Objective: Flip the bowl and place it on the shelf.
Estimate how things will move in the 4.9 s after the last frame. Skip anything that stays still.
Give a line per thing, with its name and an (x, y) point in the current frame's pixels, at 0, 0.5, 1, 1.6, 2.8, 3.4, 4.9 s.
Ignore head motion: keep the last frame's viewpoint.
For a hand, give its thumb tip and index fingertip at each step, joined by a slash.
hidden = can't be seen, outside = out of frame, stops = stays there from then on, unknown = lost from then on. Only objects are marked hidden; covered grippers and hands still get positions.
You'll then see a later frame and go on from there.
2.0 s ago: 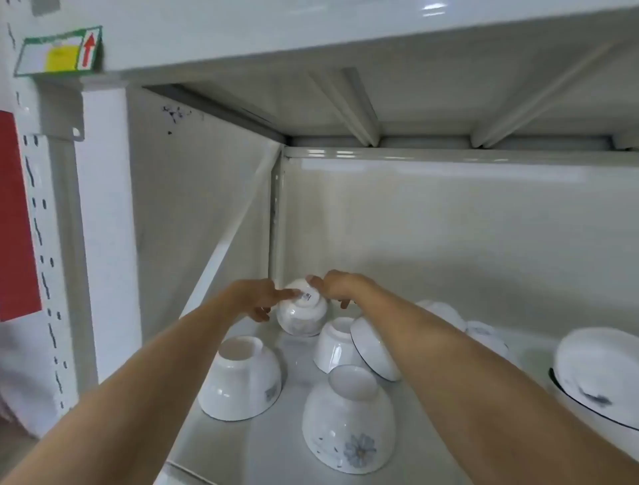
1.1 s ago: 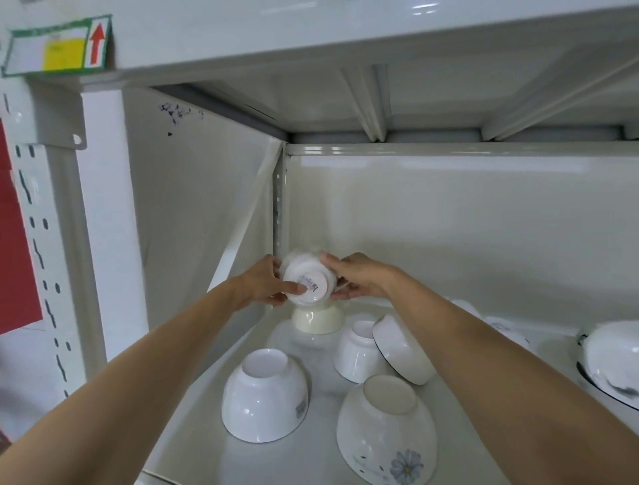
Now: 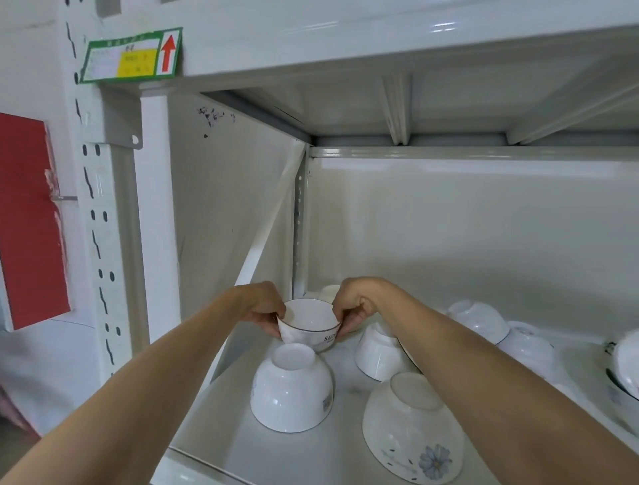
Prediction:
white SUNNY bowl with brown rim: (309, 325) (314, 311) stops
cream bowl with faint flower print: (326, 295) (326, 295) (347, 287) (345, 272) (350, 274) (339, 286) (351, 285)
left hand: (275, 317)/(280, 322) (310, 287)/(300, 298) (333, 285)/(316, 302) (336, 272)/(321, 284) (329, 276)/(330, 286) (315, 292)/(311, 294) (444, 311)/(404, 321)
right hand: (342, 323)/(337, 325) (347, 288)/(356, 294) (351, 289)/(362, 300) (351, 259)/(362, 278) (369, 271)/(364, 280) (365, 302)/(363, 303) (435, 311)/(453, 350)

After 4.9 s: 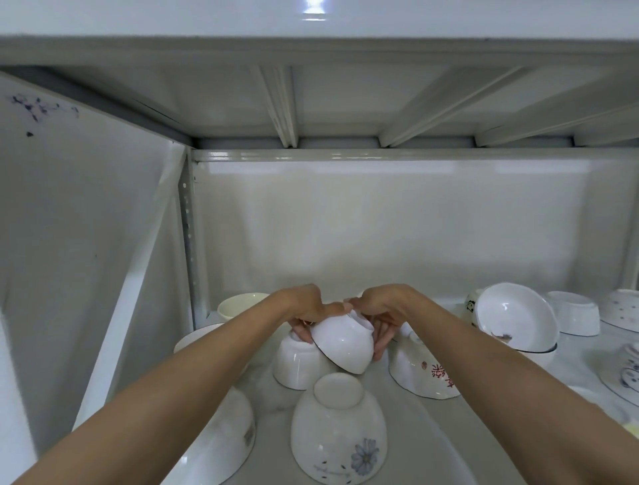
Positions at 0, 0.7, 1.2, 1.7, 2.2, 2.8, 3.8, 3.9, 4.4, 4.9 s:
white bowl with grey-blue floral print: (343, 341) (335, 271) (316, 277) (313, 304) (310, 309) (310, 302) stops
white ribbed bowl with black rim: (301, 362) (301, 362) (301, 362) (301, 362) (301, 362) (306, 359) (316, 298) (318, 301) (317, 335) (317, 348)
left hand: (352, 304)/(318, 321) (339, 281)/(311, 263) (306, 294)/(291, 266) (296, 310)/(298, 301) (294, 315)/(295, 299) (316, 322)/(293, 347) (316, 315)/(297, 288) (319, 300)/(299, 289) (285, 331)/(291, 332) (285, 336)/(290, 336)
right hand: (344, 305)/(364, 338) (348, 238)/(348, 269) (330, 265)/(324, 274) (329, 309)/(329, 307) (330, 309)/(328, 312) (302, 319)/(333, 344) (332, 276)/(329, 311) (337, 288)/(332, 310) (345, 329)/(331, 330) (344, 340)/(338, 341)

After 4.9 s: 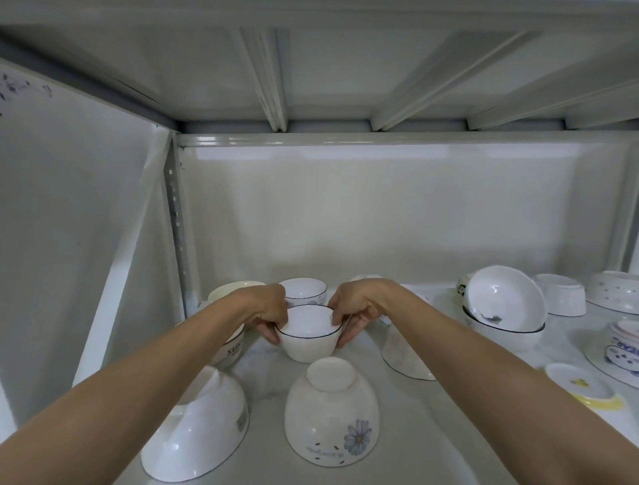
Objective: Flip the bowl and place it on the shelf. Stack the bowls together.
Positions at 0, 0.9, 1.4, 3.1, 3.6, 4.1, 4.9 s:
white ribbed bowl with black rim: (309, 333) (376, 298) stops
small white bowl with dark rim: (386, 289) (399, 288) (404, 286) (365, 280) (377, 280) stops
red-rimmed bowl with red characters: (394, 313) (394, 313) (394, 313) (394, 313) (394, 313) (400, 308) (408, 256)
left hand: (277, 323)/(282, 322) (389, 311)/(362, 276) (395, 310)/(360, 276) (327, 278)/(325, 272) (383, 273)/(376, 281) (395, 301)/(392, 313) (414, 267)/(384, 254)
right hand: (337, 326)/(331, 327) (394, 274)/(397, 282) (396, 274)/(395, 279) (382, 279)/(374, 284) (404, 271)/(408, 275) (419, 292)/(414, 289) (426, 233)/(427, 246)

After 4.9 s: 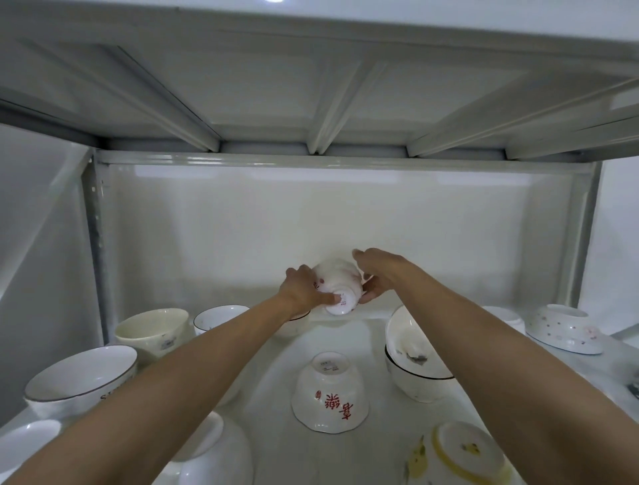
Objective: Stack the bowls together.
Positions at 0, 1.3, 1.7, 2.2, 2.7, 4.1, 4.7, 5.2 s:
red-rimmed bowl with red characters: (338, 286) (352, 330) (358, 333) (367, 338) stops
white faceted bowl: (414, 342) (414, 342) (414, 342) (414, 342) (434, 341) (425, 345) (415, 347) (415, 347)
left hand: (341, 299)/(314, 284) (325, 331)/(320, 323) (323, 330)/(318, 333) (393, 296)/(376, 300) (389, 341)/(386, 337) (399, 331)/(379, 344) (322, 358)/(297, 367) (323, 360)/(306, 378)
right hand: (356, 263)/(359, 276) (374, 317)/(373, 329) (364, 316)/(362, 312) (386, 282)/(393, 289) (442, 332)/(432, 324) (424, 333)/(430, 329) (333, 353)/(344, 359) (329, 350)/(345, 359)

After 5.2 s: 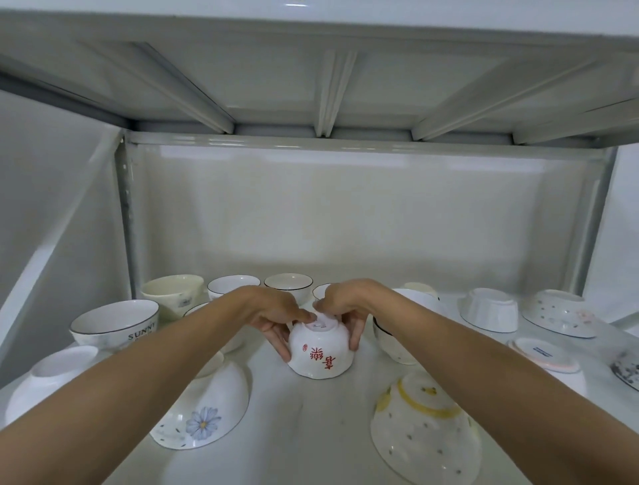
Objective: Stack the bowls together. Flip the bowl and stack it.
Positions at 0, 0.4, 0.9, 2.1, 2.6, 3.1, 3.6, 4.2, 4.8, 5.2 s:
red-rimmed bowl with red characters: (321, 347) (307, 314) (312, 300) (340, 327) stops
cream panda bowl: (418, 288) (418, 288) (418, 288) (418, 288) (418, 288) (426, 297) (429, 267) (436, 288) (441, 296) (444, 291)
left hand: (315, 320)/(301, 336) (305, 319)/(300, 312) (301, 264)/(293, 287) (364, 272)/(364, 274) (412, 277)/(401, 292) (414, 285)/(401, 296) (422, 274)/(409, 262) (411, 285)/(409, 289) (410, 291)/(402, 292) (478, 270)/(478, 272)
right hand: (321, 312)/(336, 322) (334, 283)/(331, 292) (337, 291)/(330, 301) (391, 261)/(397, 268) (425, 283)/(440, 286) (425, 285)/(423, 288) (441, 255)/(437, 277) (443, 279)/(441, 285) (450, 295)/(447, 300) (508, 278)/(511, 283)

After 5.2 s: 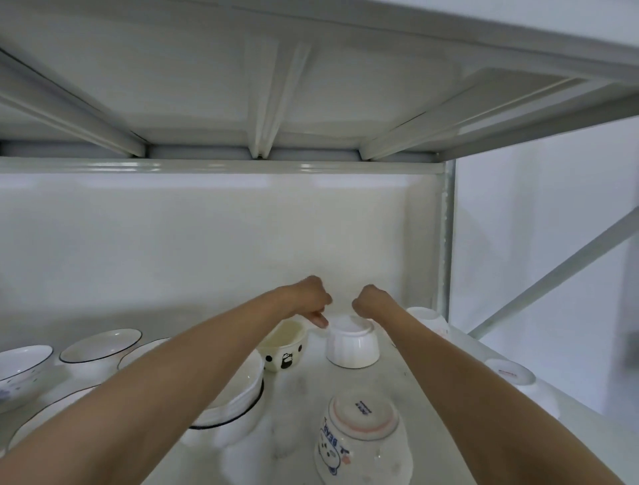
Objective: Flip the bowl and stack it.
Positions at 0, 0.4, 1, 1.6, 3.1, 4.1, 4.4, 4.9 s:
small white ribbed bowl: (352, 341) (352, 346) (349, 326) (356, 317) (374, 341) stops
white bowl with pink dots: (427, 320) (427, 320) (427, 320) (427, 320) (427, 320) (427, 314) (429, 295) (437, 331)
left hand: (328, 301)/(329, 303) (350, 344)/(345, 317) (347, 303)/(318, 307) (366, 311)/(335, 304) (413, 317)/(408, 321) (426, 295)/(390, 302) (436, 315)/(403, 281) (420, 304)/(418, 331)
right hand: (362, 305)/(363, 311) (366, 318)/(370, 335) (367, 296)/(367, 317) (375, 306)/(371, 321) (435, 306)/(435, 314) (441, 285)/(437, 303) (457, 269)/(447, 302) (455, 323)/(445, 327)

